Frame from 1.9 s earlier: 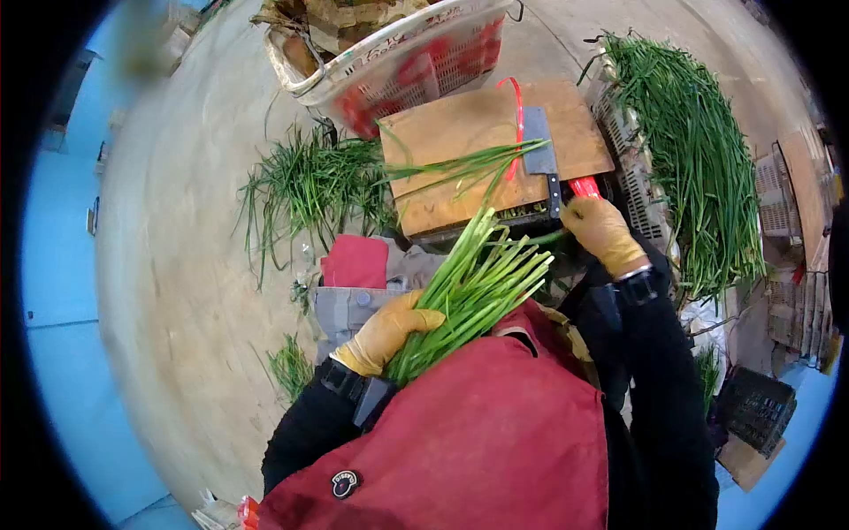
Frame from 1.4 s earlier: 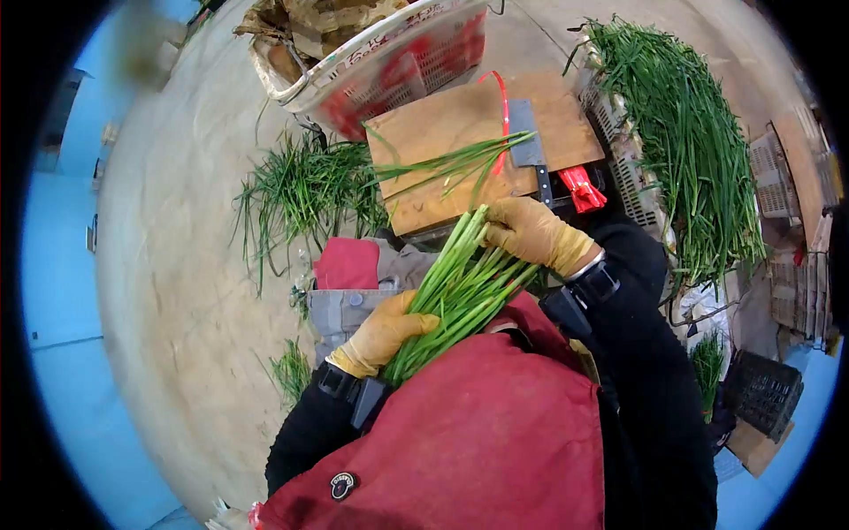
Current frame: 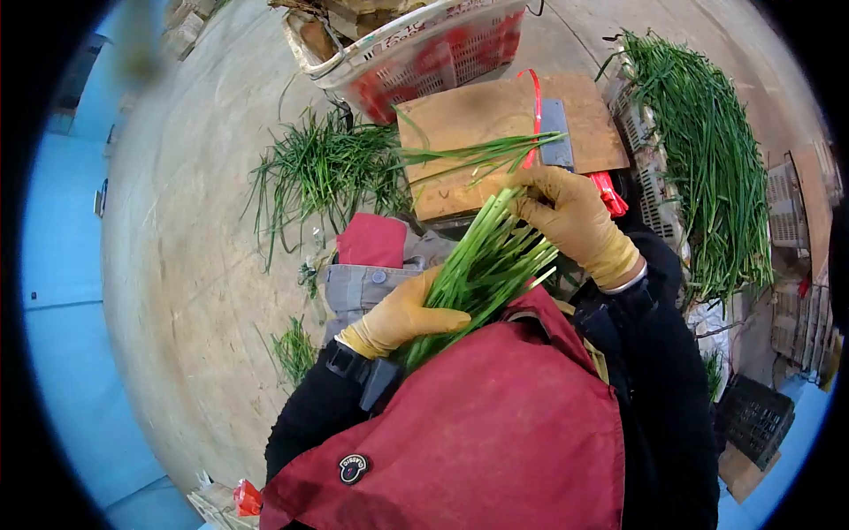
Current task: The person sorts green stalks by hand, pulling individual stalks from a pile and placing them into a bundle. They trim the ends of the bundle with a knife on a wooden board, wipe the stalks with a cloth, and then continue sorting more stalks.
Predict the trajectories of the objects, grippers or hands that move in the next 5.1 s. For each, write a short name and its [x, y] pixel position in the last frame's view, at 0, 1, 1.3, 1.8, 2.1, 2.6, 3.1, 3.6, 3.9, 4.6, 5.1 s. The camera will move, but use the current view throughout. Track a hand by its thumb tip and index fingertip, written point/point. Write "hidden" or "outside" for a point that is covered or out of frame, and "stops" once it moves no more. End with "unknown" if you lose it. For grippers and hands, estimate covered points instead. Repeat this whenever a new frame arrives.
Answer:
bunch of green garlic chives: [475, 278] [470, 278] [465, 275] [478, 270] [484, 281] [367, 307] [342, 338] [306, 361] [338, 352] [283, 341] [277, 333]
gray cloth garment: [378, 282] [378, 282] [378, 282] [378, 282] [378, 282] [378, 282] [380, 283] [162, 364] [154, 377] [297, 361] [229, 423]
left hand: [468, 315]/[480, 274] [452, 309]/[466, 270] [444, 307]/[461, 269] [476, 318]/[502, 278] [473, 334]/[486, 294] [369, 348]/[385, 316] [355, 368]/[359, 338] [320, 392]/[325, 356] [360, 371]/[354, 337] [291, 345]/[292, 314] [283, 330]/[273, 302]
right hand: [519, 205]/[514, 188] [591, 195]/[567, 198] [563, 211]/[525, 205] [535, 215]/[511, 189] [527, 193]/[520, 185] [451, 251]/[440, 244] [426, 261]/[420, 246] [444, 251]/[425, 238] [350, 304]/[324, 294] [402, 327]/[402, 303] [387, 405]/[384, 382]

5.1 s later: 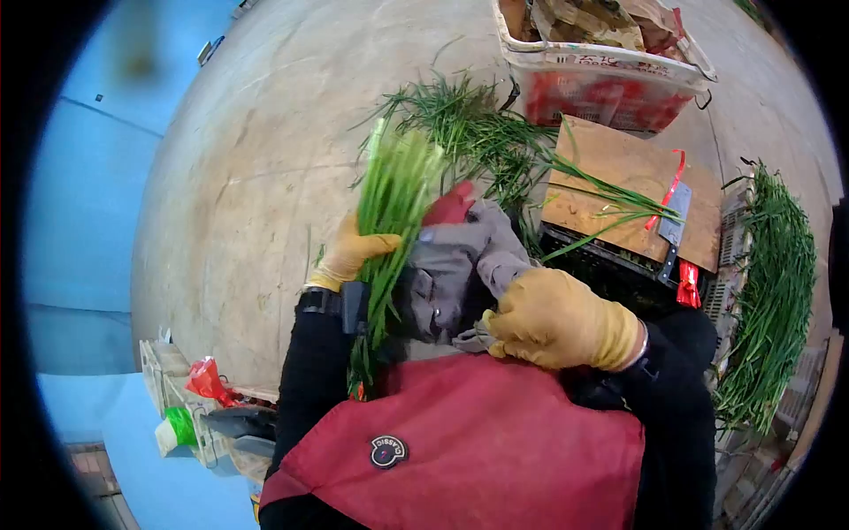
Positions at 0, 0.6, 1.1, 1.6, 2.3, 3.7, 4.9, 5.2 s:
bunch of green garlic chives: [386, 238] [353, 233] [451, 273] [452, 274] [457, 280] [498, 303] [542, 266] [553, 256]
gray cloth garment: [458, 278] [469, 268] [530, 215] [489, 268] [499, 272] [473, 221] stops
left hand: [396, 239]/[398, 209] [362, 221]/[364, 202] [459, 308]/[471, 273] [454, 307]/[468, 275] [455, 318]/[470, 278] [478, 299]/[508, 283] [555, 228]/[577, 252] [572, 265]/[584, 255]
right hand: [502, 355]/[509, 333] [615, 327]/[610, 306] [534, 280]/[506, 249] [547, 247]/[534, 228] [558, 271]/[548, 262] [601, 198]/[553, 173] [600, 237]/[592, 216] [595, 217]/[586, 217]

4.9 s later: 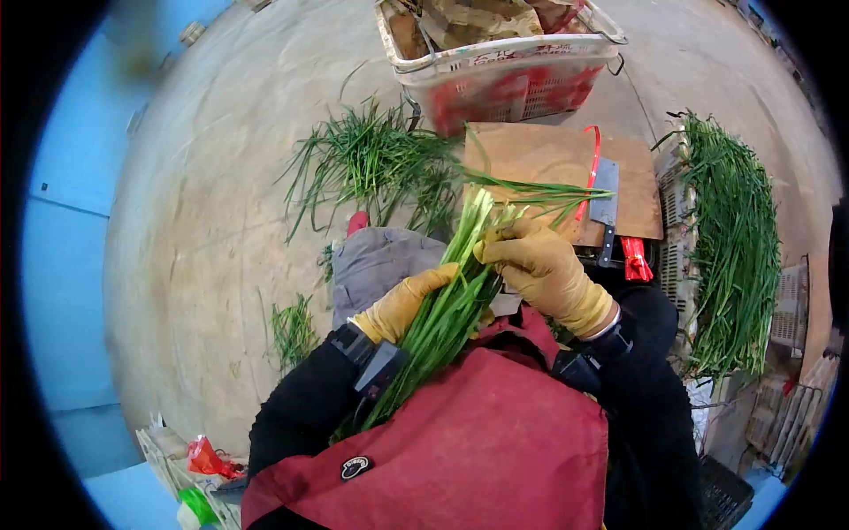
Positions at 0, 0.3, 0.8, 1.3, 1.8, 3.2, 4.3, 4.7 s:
bunch of green garlic chives: [447, 307] [455, 296] [448, 289] [454, 292] [446, 289] [454, 235] [418, 278] [372, 294]
left hand: [453, 266]/[487, 279] [470, 307]/[493, 283] [451, 297]/[483, 279] [453, 296]/[480, 279] [442, 290]/[466, 267] [355, 223]/[380, 188] [298, 331]/[303, 314] [327, 366]/[326, 361]
right hand: [502, 263]/[486, 247] [493, 244]/[484, 245] [572, 287]/[560, 274] [507, 263]/[502, 235] [529, 252]/[526, 225] [679, 249]/[619, 210] [538, 279]/[520, 288] [583, 291]/[568, 291]

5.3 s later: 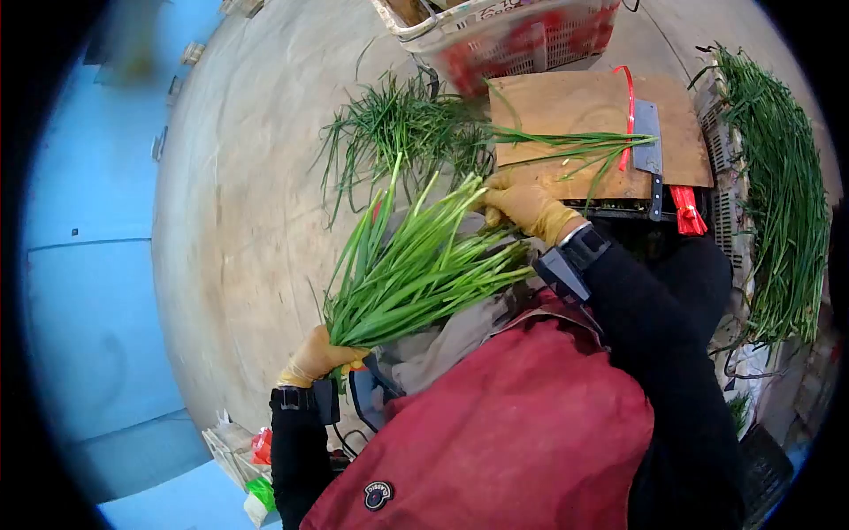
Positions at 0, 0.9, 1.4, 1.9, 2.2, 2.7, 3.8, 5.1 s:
left hand: [364, 350]/[365, 343] [366, 352]/[361, 345] [359, 352]/[360, 340] [356, 355]/[357, 345] [359, 353]/[359, 343] [361, 356]/[362, 351] [374, 362]/[372, 359] [373, 360]/[372, 356]
right hand: [467, 203]/[466, 206] [469, 280]/[460, 267] [514, 242]/[511, 227] [577, 247]/[574, 241] [494, 264]/[494, 256] [569, 240]/[568, 236] [481, 267]/[467, 250] [467, 286]/[455, 276]

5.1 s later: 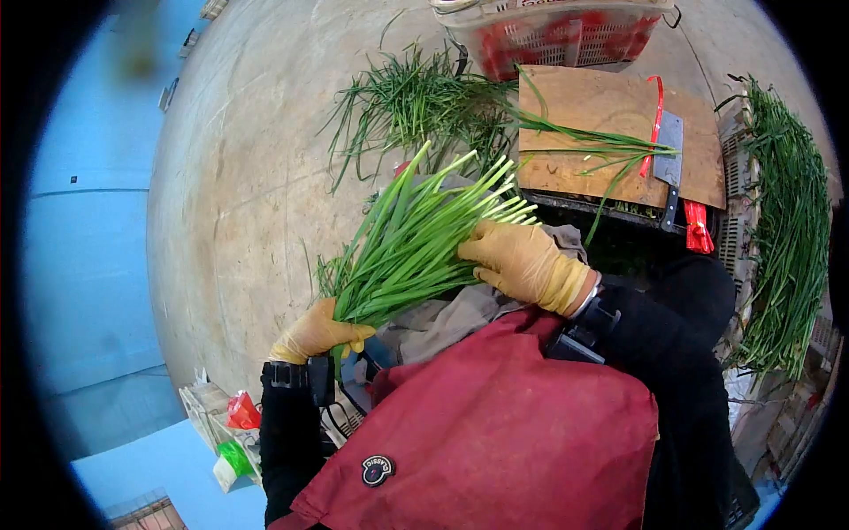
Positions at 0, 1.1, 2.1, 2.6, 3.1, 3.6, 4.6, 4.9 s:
bunch of green garlic chives: [405, 252] [406, 250] [414, 253] [417, 249] [416, 244] [423, 244] [372, 134] [439, 227]
left hand: [371, 332]/[370, 328] [374, 333]/[370, 330] [371, 332]/[366, 329] [370, 330]/[367, 325] [371, 324]/[365, 317] [371, 327]/[368, 319] [272, 204]/[265, 172] [320, 309]/[355, 233]
right hand: [482, 265]/[470, 254] [507, 240]/[493, 232] [540, 244]/[547, 243] [515, 234]/[527, 219] [503, 217]/[496, 200] [513, 230]/[498, 224] [564, 283]/[529, 250] [542, 237]/[513, 216]

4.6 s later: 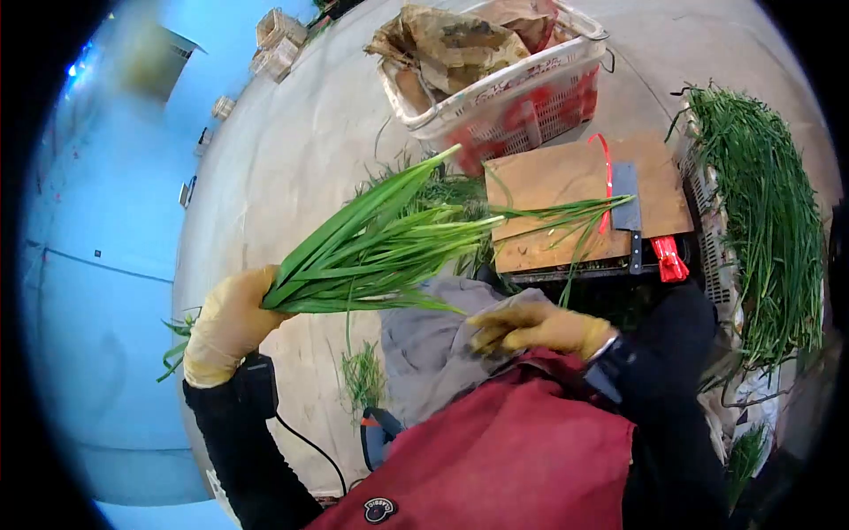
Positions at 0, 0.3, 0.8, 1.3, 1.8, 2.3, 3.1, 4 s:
bunch of green garlic chives: [352, 258] [407, 314] [436, 356] [432, 344] [431, 347] [471, 339] [465, 346] [473, 339]
left hand: [295, 305]/[289, 285] [331, 374]/[349, 322] [395, 438]/[399, 391] [413, 330]/[414, 306] [410, 323]/[413, 280] [455, 318]/[482, 326] [473, 340]/[489, 329] [473, 336]/[488, 327]
right hand: [507, 341]/[481, 322] [500, 310]/[478, 298] [497, 277]/[480, 277] [464, 272]/[448, 256] [470, 281]/[442, 238] [517, 283]/[497, 248] [491, 293]/[478, 283] [517, 312]/[505, 298]

